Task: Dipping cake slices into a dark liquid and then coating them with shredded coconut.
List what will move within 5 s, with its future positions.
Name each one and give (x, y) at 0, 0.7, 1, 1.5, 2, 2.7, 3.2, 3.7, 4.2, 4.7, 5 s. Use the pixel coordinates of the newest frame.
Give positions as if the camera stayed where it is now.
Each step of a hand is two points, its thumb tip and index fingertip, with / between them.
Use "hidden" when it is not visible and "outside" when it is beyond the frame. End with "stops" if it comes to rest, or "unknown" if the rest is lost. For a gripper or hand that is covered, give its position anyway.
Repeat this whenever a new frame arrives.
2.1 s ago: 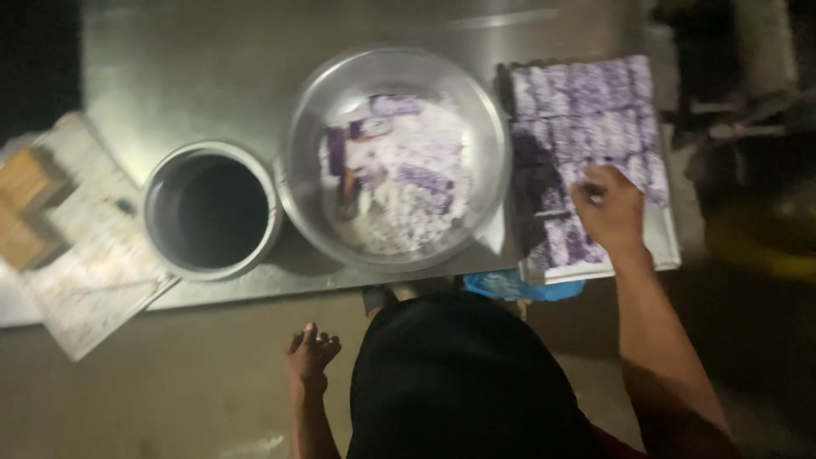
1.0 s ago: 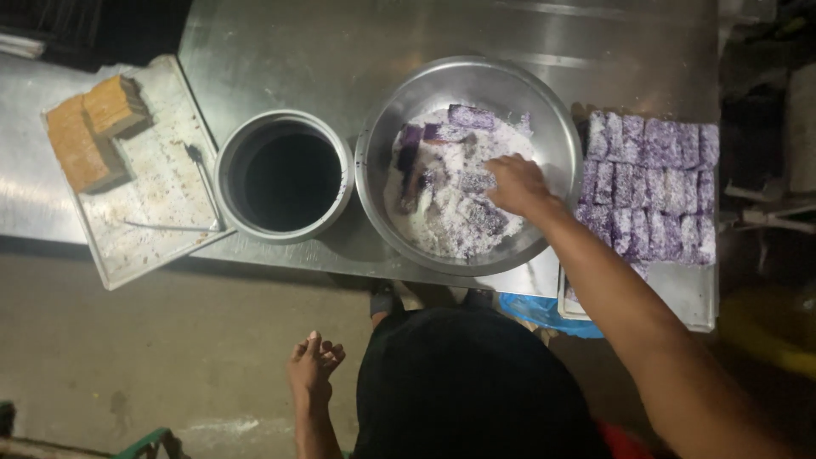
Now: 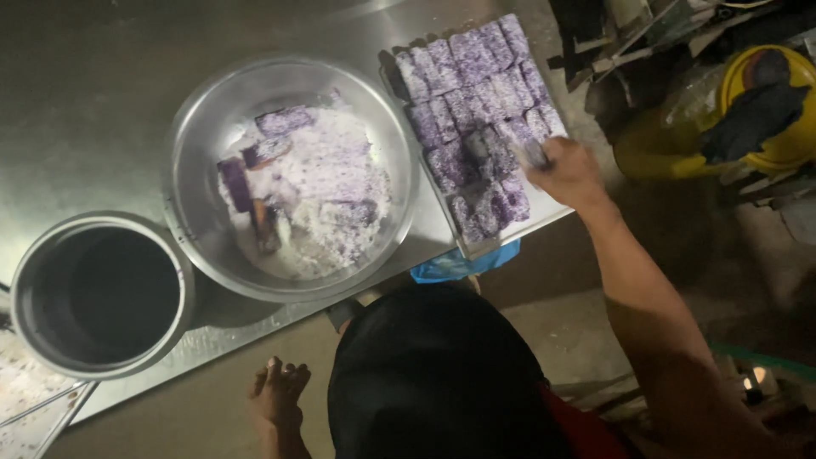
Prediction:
purple coconut-coated cake slice: (533, 156) (536, 186) (528, 192) stops
purple coconut-coated cake slice: (284, 121) (284, 121) (284, 121) (271, 130) (301, 147) (310, 170) (322, 176) (362, 151) (546, 176) (546, 186) (546, 186)
left hand: (291, 381)/(292, 384) (288, 352)/(295, 358) (281, 369)/(287, 375) (256, 431)/(267, 432) (247, 455)/(258, 452) (241, 413)/(250, 414) (244, 412)/(251, 414) (294, 395)/(291, 396) (277, 344)/(284, 350) (279, 354)/(284, 363) (269, 374)/(276, 383)
right hand: (526, 172)/(541, 161) (533, 200)/(544, 188) (533, 182)/(536, 170) (296, 155)/(270, 128) (312, 172)/(293, 154) (317, 177)/(299, 179) (332, 188)/(314, 165) (367, 171)/(362, 136) (541, 187)/(556, 170) (539, 176)/(549, 159) (411, 163)/(407, 138)

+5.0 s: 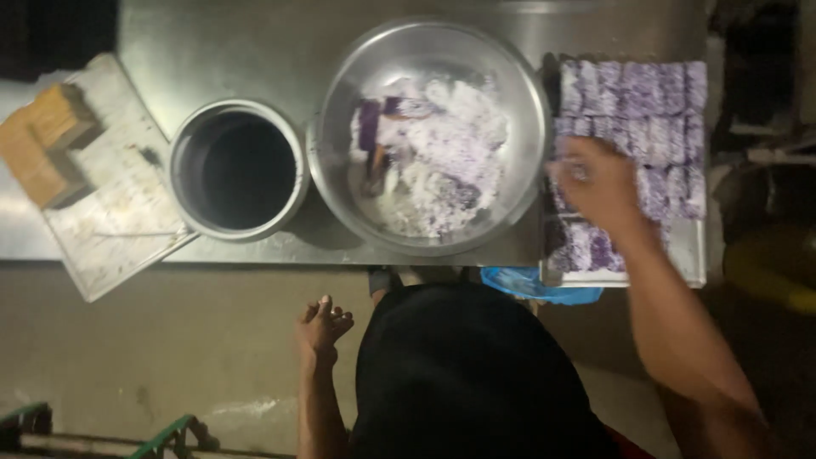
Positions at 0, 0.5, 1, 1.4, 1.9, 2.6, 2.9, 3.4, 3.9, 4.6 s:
purple coconut-coated cake slice: (456, 193) (447, 180) (441, 173) (458, 171) (705, 241) (686, 257) hidden hidden hidden hidden
purple coconut-coated cake slice: (407, 107) (407, 107) (407, 107) (407, 107) (407, 107) (407, 107) (407, 107) (410, 112) (422, 130) (452, 140)
left hand: (326, 298)/(328, 308) (291, 342)/(296, 349) (292, 330)/(297, 334) (312, 343)/(323, 339) (338, 316)/(337, 312) (340, 299)/(342, 303) (334, 299)/(333, 310) (293, 354)/(302, 361) (280, 356)/(286, 362) (289, 325)/(293, 331)
right hand: (554, 170)/(562, 145) (439, 197)/(440, 169) (443, 189)/(445, 159) (468, 190)/(471, 154) (690, 252)/(724, 236) (687, 256)/(706, 236) (601, 183)/(608, 156) (415, 132)/(412, 107) (440, 149)/(426, 127) (453, 161)/(444, 147)

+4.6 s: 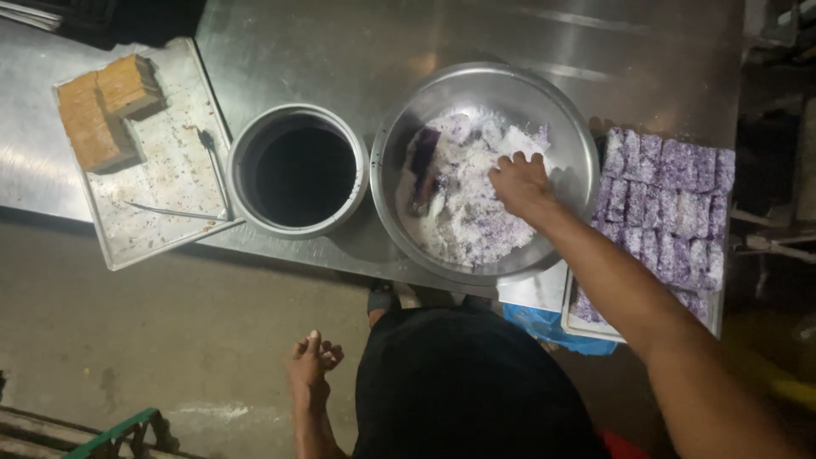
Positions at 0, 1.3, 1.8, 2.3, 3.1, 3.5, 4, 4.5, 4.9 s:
purple coconut-coated cake slice: (502, 179) (630, 237) (735, 337) (722, 342) (717, 330) stops
purple coconut-coated cake slice: (425, 150) (425, 150) (425, 150) (425, 150) (425, 150) (424, 157) (481, 164) (470, 180) (478, 205)
left hand: (315, 333)/(318, 340) (324, 348)/(326, 346) unknown
right hand: (503, 198)/(496, 183) (626, 246)/(635, 225) (738, 341)/(754, 329) (736, 341)/(739, 324) (548, 227)/(547, 214) (455, 173)/(432, 155) (496, 163)/(469, 150) (497, 186)/(473, 173) (497, 170)/(501, 157)

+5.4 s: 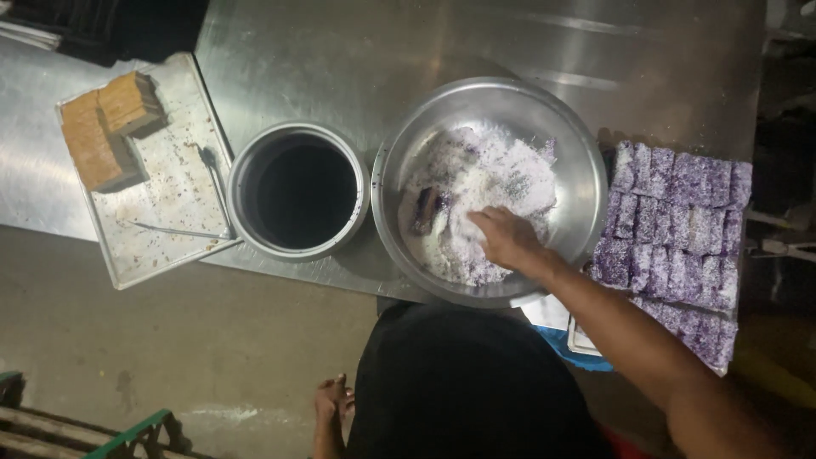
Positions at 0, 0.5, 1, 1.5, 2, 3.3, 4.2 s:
purple coconut-coated cake slice: (486, 226) (509, 215) (518, 226) (661, 211) (646, 214) (625, 216) (625, 216)
purple coconut-coated cake slice: (426, 209) (426, 209) (426, 209) (426, 209) (426, 209) (452, 211) (478, 232)
left hand: (342, 370)/(342, 377) (347, 364)/(347, 372) (343, 359)/(342, 373) (344, 353)/(341, 358) (341, 365)/(333, 389) (348, 371)/(353, 383) (339, 359)/(343, 365)
right hand: (479, 246)/(474, 209) (494, 242)/(493, 204) (516, 240)/(532, 209) (647, 221)/(684, 206) (640, 231)/(665, 207) (453, 220)/(457, 209) (490, 249)/(488, 221)

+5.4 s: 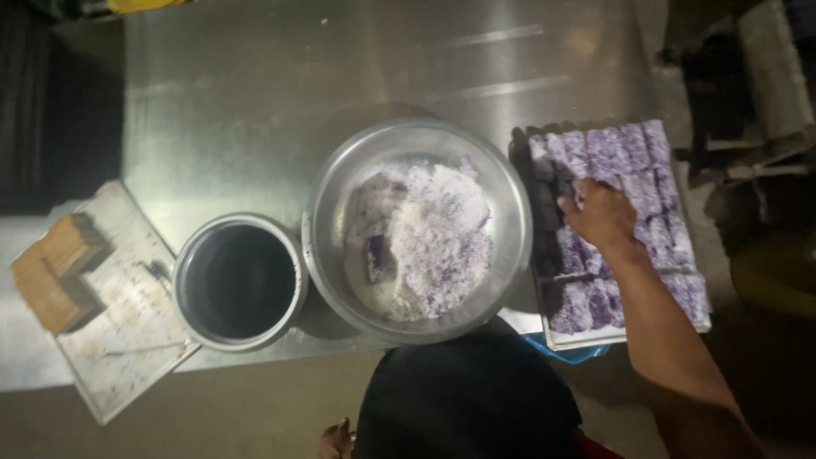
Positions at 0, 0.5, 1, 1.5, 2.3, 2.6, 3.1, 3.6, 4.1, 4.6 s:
purple coconut-coated cake slice: (573, 199) (551, 198) (551, 198) (551, 198) (551, 198) (551, 198) (551, 198) (551, 198) hidden hidden
purple coconut-coated cake slice: (379, 258) (365, 269) (389, 224) (385, 223) (402, 276) (409, 266) (576, 189) (575, 189) hidden hidden
left hand: (337, 414)/(346, 417) (342, 434)/(341, 444) (346, 428)/(353, 439) (333, 427)/(333, 435) (337, 419)/(340, 423) (340, 412)/(344, 421) (340, 411)/(347, 412) (329, 412)/(330, 417) (331, 299)/(328, 296) (406, 198)/(395, 197)
right hand: (556, 206)/(573, 192) (375, 290)/(348, 267) (410, 243)/(401, 198) (390, 220)/(366, 208) (411, 295)/(393, 262) (421, 280)/(414, 258) (566, 198)/(585, 185) (574, 194)/(588, 178) (417, 250)/(426, 246) (431, 230)/(433, 200)

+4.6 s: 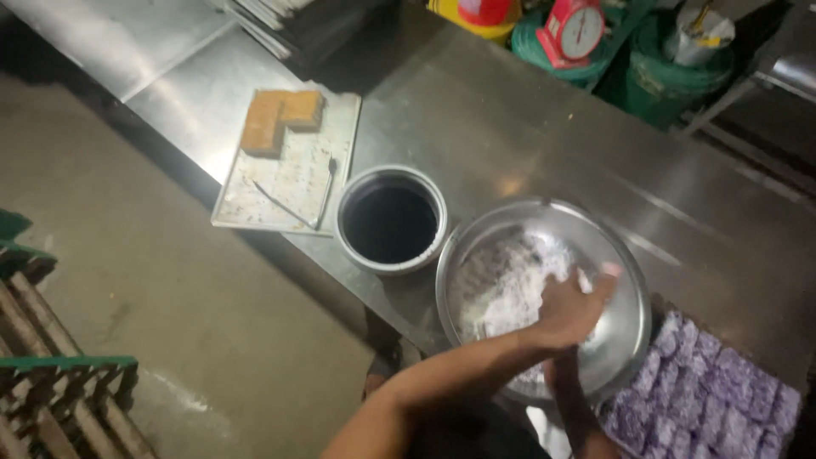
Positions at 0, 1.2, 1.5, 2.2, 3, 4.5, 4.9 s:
metal tongs: (306, 204) (306, 204) (306, 204) (306, 204) (305, 215) (424, 204) (424, 162)
baking tray with plain cake: (288, 162) (288, 162) (288, 162) (287, 164) (297, 173) stops
left hand: (605, 277)/(574, 269) (592, 353)/(617, 318) (464, 337)/(473, 314) (295, 221)/(289, 220) (287, 210)/(265, 208) (287, 256)/(277, 252) (264, 246)/(242, 247)
right hand: (566, 314)/(579, 296) (647, 322)/(619, 305) (647, 324)/(648, 316) (546, 293)/(548, 281) (336, 219)/(337, 210) (427, 242)/(444, 209) (417, 197)/(441, 178)

